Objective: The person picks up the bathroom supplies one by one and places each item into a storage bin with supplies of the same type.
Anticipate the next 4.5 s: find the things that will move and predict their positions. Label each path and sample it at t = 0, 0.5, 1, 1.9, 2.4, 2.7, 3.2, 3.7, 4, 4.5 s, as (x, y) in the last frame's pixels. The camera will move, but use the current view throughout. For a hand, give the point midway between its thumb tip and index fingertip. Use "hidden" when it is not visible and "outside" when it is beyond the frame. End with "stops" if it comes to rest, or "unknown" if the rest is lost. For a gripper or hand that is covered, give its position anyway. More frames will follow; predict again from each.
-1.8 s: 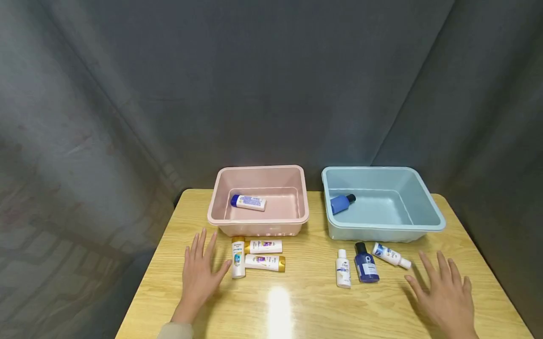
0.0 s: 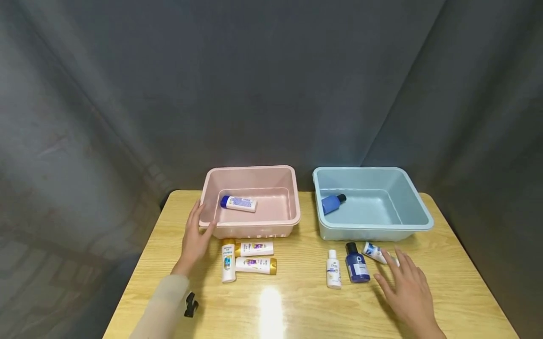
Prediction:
right hand: (385, 264) (369, 262) (351, 260) (309, 269) (290, 272) (282, 273) (270, 274) (263, 267) (259, 267) (258, 267)

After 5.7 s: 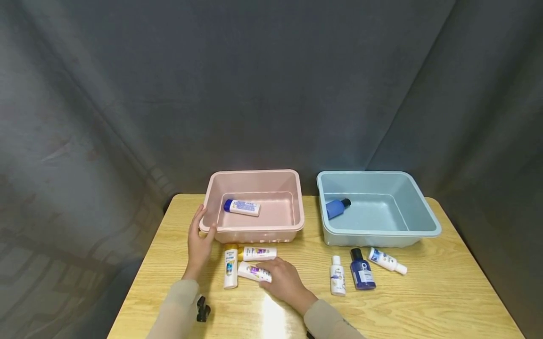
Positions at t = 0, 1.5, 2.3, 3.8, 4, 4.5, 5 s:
white shampoo bottle with gold cap: (257, 274) (253, 280) (257, 273) (264, 258) (263, 254) (257, 245) (262, 237)
right hand: (260, 278) (254, 285) (260, 278) (267, 261) (266, 258) (261, 249) (266, 240)

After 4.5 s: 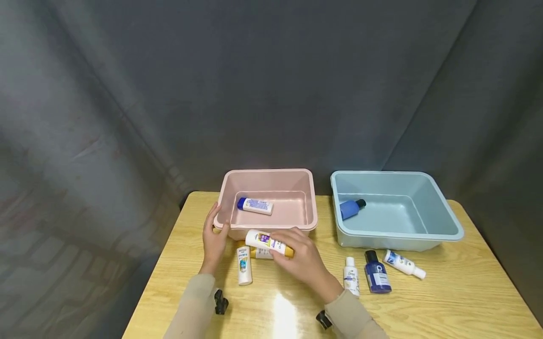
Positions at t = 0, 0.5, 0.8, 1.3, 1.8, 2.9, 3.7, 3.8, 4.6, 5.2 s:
white shampoo bottle with gold cap: (269, 243) (274, 235) (278, 228) (279, 221) (280, 216) (282, 214) (289, 213) (289, 213) (283, 212) (283, 212)
right hand: (273, 247) (278, 238) (281, 230) (283, 223) (283, 217) (284, 214) (286, 211) (286, 211) (284, 213) (277, 228)

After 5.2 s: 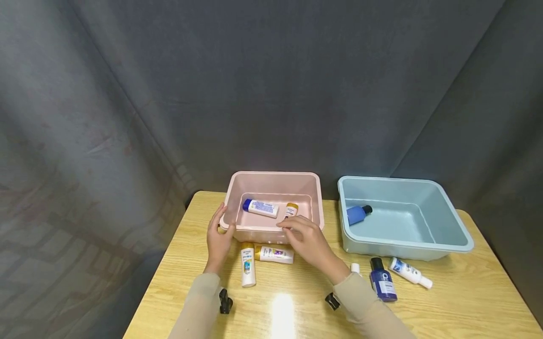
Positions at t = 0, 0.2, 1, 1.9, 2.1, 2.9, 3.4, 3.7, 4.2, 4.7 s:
right hand: (283, 230) (280, 242) (274, 259) (276, 258) (275, 258) (279, 260) (279, 262) stops

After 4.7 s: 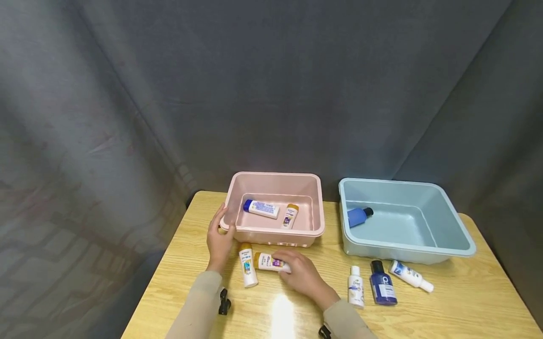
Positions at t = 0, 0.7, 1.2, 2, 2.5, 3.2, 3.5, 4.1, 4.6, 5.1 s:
white shampoo bottle with gold cap: (274, 264) (275, 266) (276, 265) (280, 253) (279, 244) (279, 237) (279, 232) (281, 221) (281, 219) (281, 217)
right hand: (279, 267) (280, 271) (281, 271) (286, 258) (285, 251) (283, 242) (285, 237) (286, 225) (286, 221) (285, 220)

